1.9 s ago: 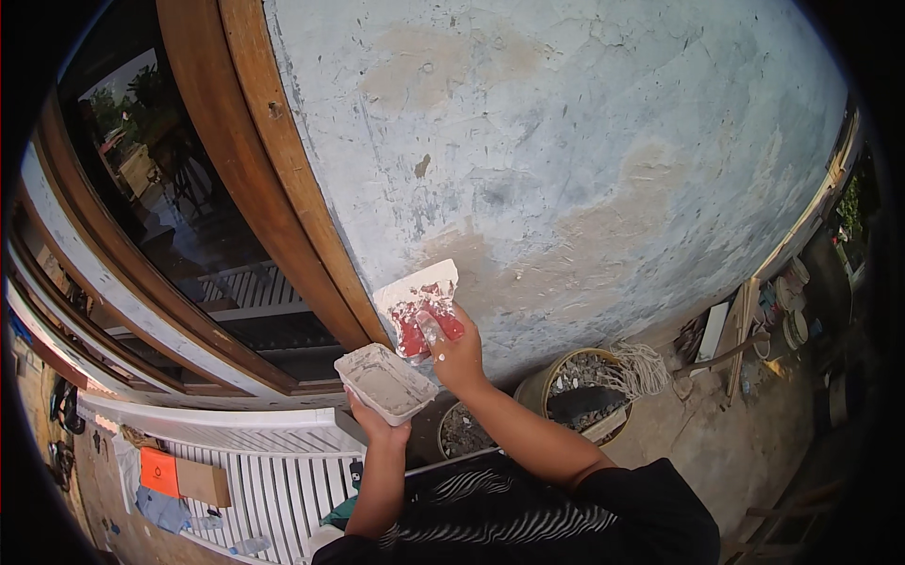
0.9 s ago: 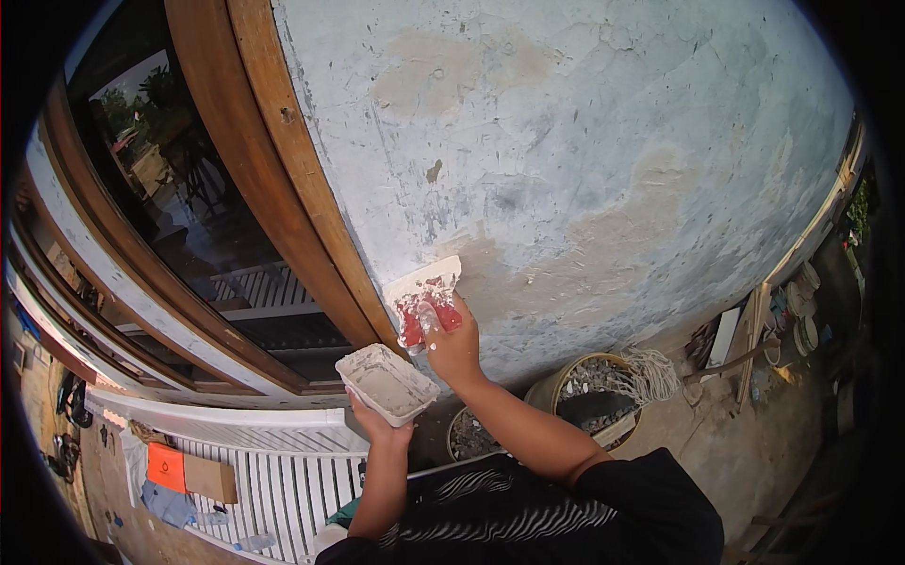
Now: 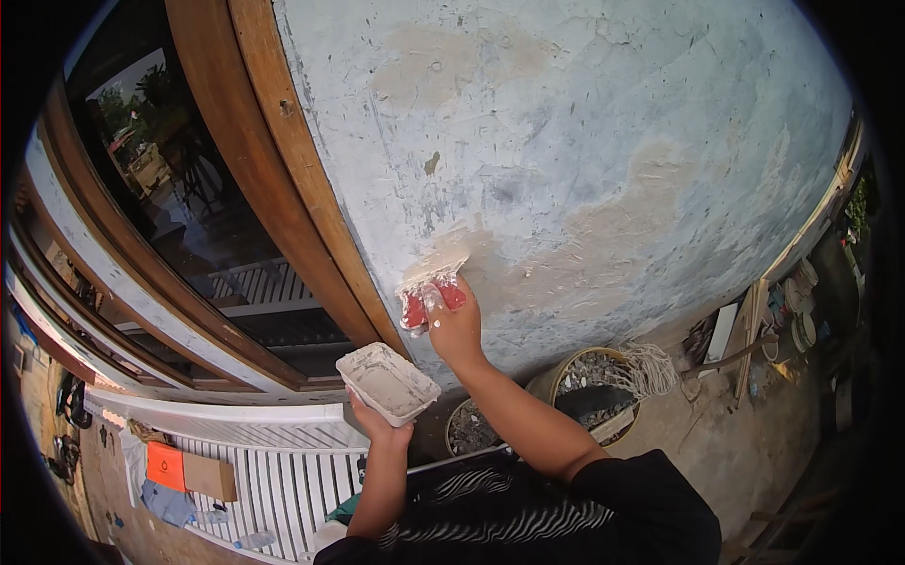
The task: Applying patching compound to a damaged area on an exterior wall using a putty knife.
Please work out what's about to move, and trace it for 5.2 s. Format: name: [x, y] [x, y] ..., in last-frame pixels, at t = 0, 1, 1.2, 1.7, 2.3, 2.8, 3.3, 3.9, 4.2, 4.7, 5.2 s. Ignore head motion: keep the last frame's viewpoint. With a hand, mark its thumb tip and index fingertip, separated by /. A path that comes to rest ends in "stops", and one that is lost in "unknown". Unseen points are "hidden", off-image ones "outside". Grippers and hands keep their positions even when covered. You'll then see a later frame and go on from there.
red-handled putty knife: [433, 290] [431, 288] [423, 287] [483, 341] [422, 297] [473, 337] [442, 284] [440, 282] [455, 291] [464, 302] [455, 290]
right hand: [431, 294]/[431, 280] [430, 291]/[429, 278] [427, 299]/[428, 281] [480, 342]/[481, 331] [426, 310]/[425, 296] [472, 340]/[471, 331] [449, 300]/[448, 285] [443, 290]/[442, 278] [461, 302]/[461, 289] [467, 308]/[465, 299] [462, 302]/[462, 289]

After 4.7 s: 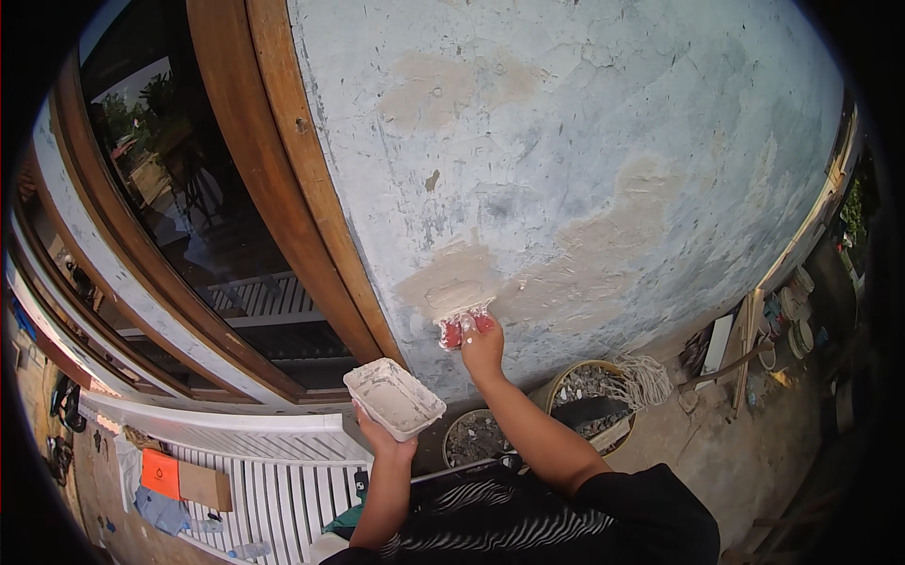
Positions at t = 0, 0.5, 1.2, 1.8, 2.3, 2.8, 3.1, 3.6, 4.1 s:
red-handled putty knife: [462, 315] [454, 304] [468, 310] [472, 319] [450, 292] [467, 314] [422, 312] [418, 309] [453, 285]
right hand: [465, 321]/[463, 312] [460, 315]/[460, 302] [475, 315]/[477, 301] [478, 328]/[479, 316] [451, 302]/[450, 293] [468, 326]/[470, 318] [429, 325]/[432, 316] [421, 323]/[430, 319] [445, 318]/[453, 310]

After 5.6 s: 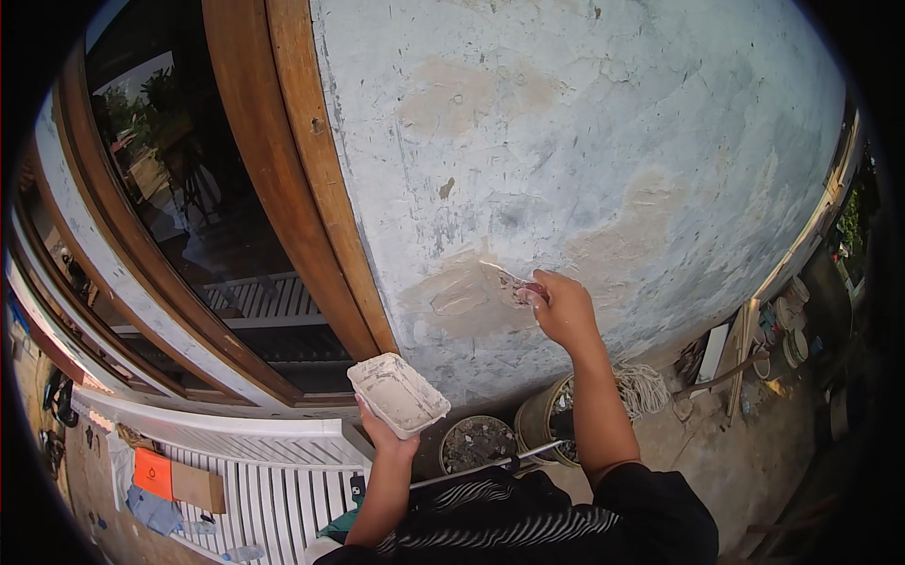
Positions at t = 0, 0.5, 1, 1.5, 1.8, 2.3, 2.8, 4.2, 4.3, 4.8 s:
red-handled putty knife: [515, 284] [483, 284] [479, 277] [466, 277] [470, 269] [426, 307] [523, 302] [468, 338] [505, 332] [558, 307]
right hand: [528, 292]/[537, 286] [506, 284]/[513, 282] [492, 283]/[499, 280] [483, 280]/[491, 279] [480, 281]/[487, 278] [448, 311]/[455, 307] [533, 315]/[542, 315] [480, 345]/[486, 343] [513, 342]/[517, 342] [569, 311]/[568, 310]

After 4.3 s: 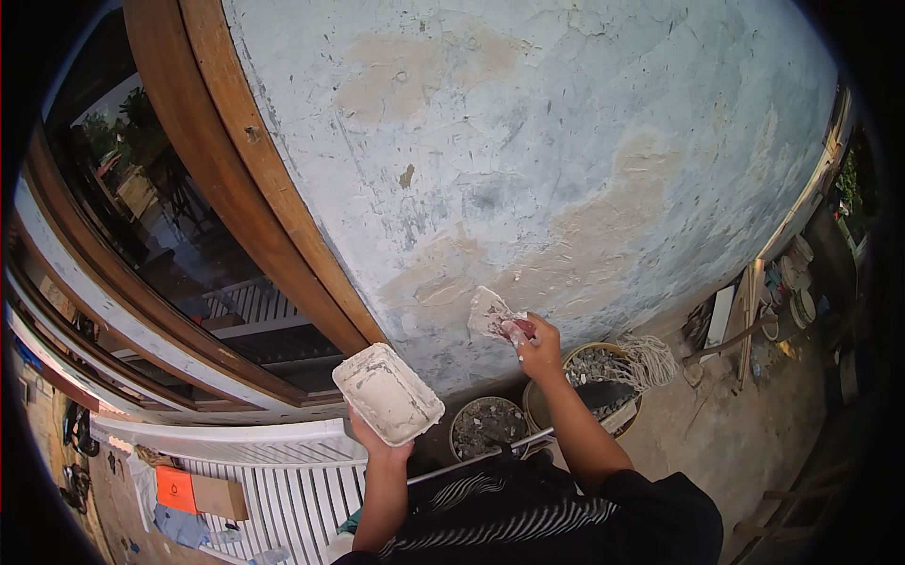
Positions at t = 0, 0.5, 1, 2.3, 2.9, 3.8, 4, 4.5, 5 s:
white plastic tub of patching compound: [393, 391] [396, 388] [398, 387] [429, 385] [420, 390] [418, 390] [418, 390] [431, 384] hidden
red-handled putty knife: [498, 316] [552, 285] [546, 280] [521, 310] [522, 293] [513, 281] [529, 268] [488, 300] [533, 300]
right hand: [507, 327]/[512, 326] [564, 289]/[563, 288] [555, 284]/[555, 284] [534, 321]/[530, 315] [532, 302]/[530, 300] [535, 279]/[543, 276] [541, 271]/[551, 269] [504, 310]/[508, 301] [542, 304]/[548, 302]

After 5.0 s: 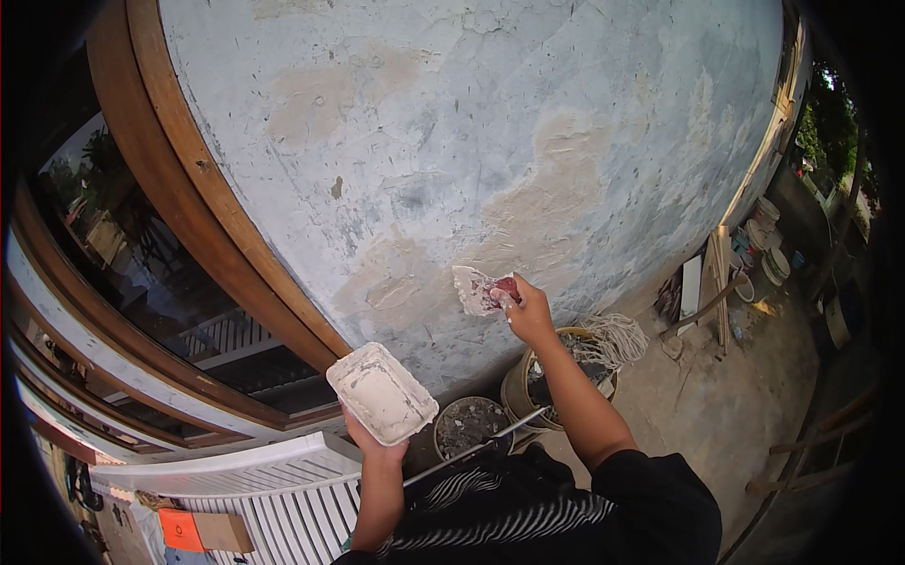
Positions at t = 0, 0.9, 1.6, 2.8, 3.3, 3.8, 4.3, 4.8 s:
red-handled putty knife: [484, 292] [512, 287] [528, 315] [487, 310] [479, 314] [472, 311] [476, 293] [432, 308]
right hand: [493, 295]/[499, 292] [527, 294]/[529, 295] [539, 316]/[541, 311] [493, 317]/[504, 316] [483, 320]/[498, 309] [479, 317]/[497, 306] [478, 301]/[488, 300] [440, 317]/[449, 311]

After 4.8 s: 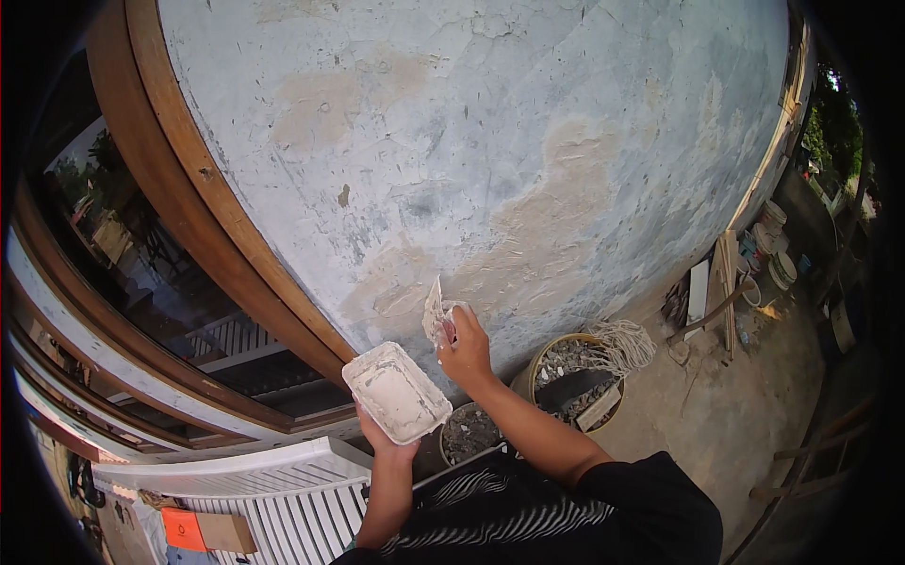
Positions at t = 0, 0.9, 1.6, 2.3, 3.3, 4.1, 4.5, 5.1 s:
white plastic tub of patching compound: [397, 393] [379, 404] [370, 411] [375, 407] [382, 404] [383, 408] [442, 386] [513, 364]
red-handled putty knife: [438, 316] [383, 338] [371, 346] [421, 308] [485, 289] [383, 362] [487, 352] [560, 338]
left hand: [358, 391]/[379, 368] [340, 406]/[360, 381] [336, 412]/[354, 388] [339, 408]/[354, 386] [344, 406]/[362, 384] [349, 405]/[368, 382] [399, 380]/[430, 360] [468, 356]/[500, 340]
right hand: [447, 326]/[456, 319] [390, 358]/[395, 351] [370, 367]/[373, 354] [436, 312]/[449, 313] [495, 296]/[505, 297] [387, 372]/[390, 367] [492, 356]/[500, 352] [569, 348]/[576, 346]

